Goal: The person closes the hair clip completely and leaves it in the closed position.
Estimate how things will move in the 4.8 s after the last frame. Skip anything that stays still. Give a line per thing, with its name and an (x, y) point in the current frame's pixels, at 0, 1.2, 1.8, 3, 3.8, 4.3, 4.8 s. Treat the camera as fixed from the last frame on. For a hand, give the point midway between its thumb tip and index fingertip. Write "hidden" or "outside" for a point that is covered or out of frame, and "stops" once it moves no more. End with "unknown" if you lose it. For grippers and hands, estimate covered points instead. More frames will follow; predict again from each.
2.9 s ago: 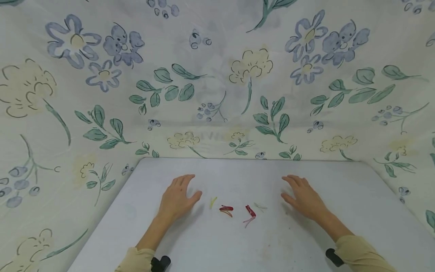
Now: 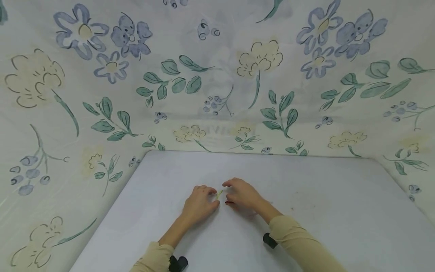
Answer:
yellow hair clip: (219, 195) (219, 197) (218, 197) (225, 185) (237, 181) (245, 183) (249, 187)
left hand: (206, 197) (204, 198) (203, 195) (211, 183) (223, 180) (231, 182) (234, 186)
right hand: (214, 190) (212, 193) (211, 195) (220, 185) (231, 181) (239, 182) (241, 184)

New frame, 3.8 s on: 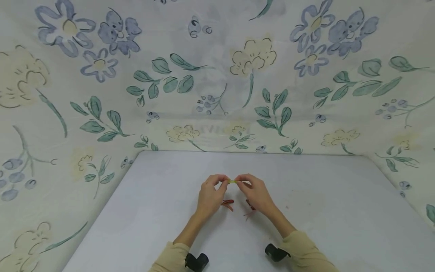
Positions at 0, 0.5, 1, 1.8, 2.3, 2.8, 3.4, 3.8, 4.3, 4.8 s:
yellow hair clip: (232, 181) (240, 183) (243, 186) (243, 188) (243, 187) (239, 184) (232, 181) (229, 180) (229, 181) (227, 187)
left hand: (217, 180) (226, 182) (229, 186) (229, 186) (228, 184) (227, 183) (220, 179) (216, 180) (216, 180) (214, 187)
right hand: (225, 181) (233, 182) (236, 183) (236, 187) (233, 187) (231, 185) (226, 182) (222, 180) (221, 181) (221, 186)

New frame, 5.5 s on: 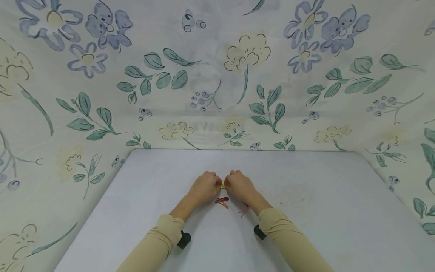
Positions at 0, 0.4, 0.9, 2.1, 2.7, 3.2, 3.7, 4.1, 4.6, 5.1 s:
pale white hair clip: hidden hidden hidden (255, 196) (256, 198) (255, 198) (254, 196) (251, 193) (245, 187) (241, 182)
left hand: (209, 186) (209, 186) (211, 186) (234, 187) (240, 193) (239, 194) (238, 194) (235, 191) (228, 186) (224, 182)
right hand: (216, 185) (216, 186) (220, 186) (243, 193) (247, 198) (247, 199) (246, 197) (243, 195) (236, 187) (233, 183)

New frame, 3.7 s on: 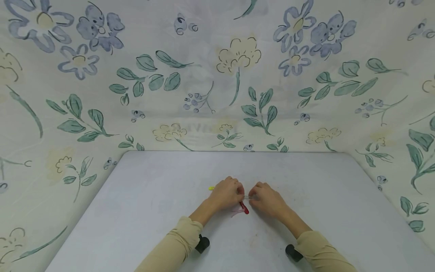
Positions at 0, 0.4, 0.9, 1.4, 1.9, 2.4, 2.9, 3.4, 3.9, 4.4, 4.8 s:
pale white hair clip: (247, 197) (244, 194) (237, 188) (233, 184) stops
left hand: (231, 195) (228, 192) (221, 187) (217, 183) (215, 182) (215, 182) (215, 181) (215, 181) (216, 182) stops
right hand: (239, 198) (236, 196) (229, 189) (226, 184) (223, 181) (223, 181) (223, 180) (224, 179) (225, 181) stops

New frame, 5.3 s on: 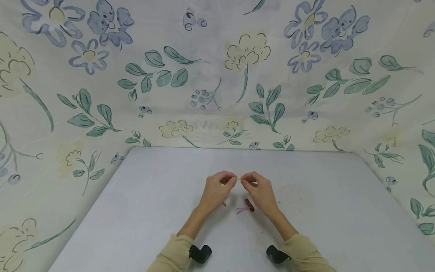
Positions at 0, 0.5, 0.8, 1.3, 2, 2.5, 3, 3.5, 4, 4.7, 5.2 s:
pale white hair clip: (239, 178) (242, 174) (242, 173) (245, 175) (246, 183) stops
left hand: (226, 178) (228, 174) (229, 173) (231, 175) (232, 182) (232, 183) (232, 183) (230, 181) (222, 179) (209, 185) (206, 192)
right hand: (231, 179) (233, 175) (234, 174) (236, 175) (238, 183) (238, 184) (238, 185) (237, 185) (233, 184) (217, 189) (213, 195)

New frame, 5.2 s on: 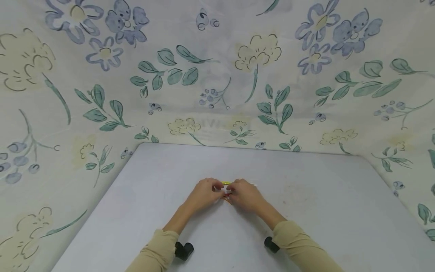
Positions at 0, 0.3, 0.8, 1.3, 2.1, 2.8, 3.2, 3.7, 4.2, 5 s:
dark red hair clip: (227, 195) (226, 194) (226, 195) (227, 194) (228, 190) (229, 180) (230, 174) stops
left hand: (213, 190) (214, 192) (214, 194) (214, 193) (214, 190) (216, 179) (218, 174) stops
right hand: (219, 193) (217, 195) (218, 196) (217, 195) (219, 191) (221, 180) (223, 175) stops

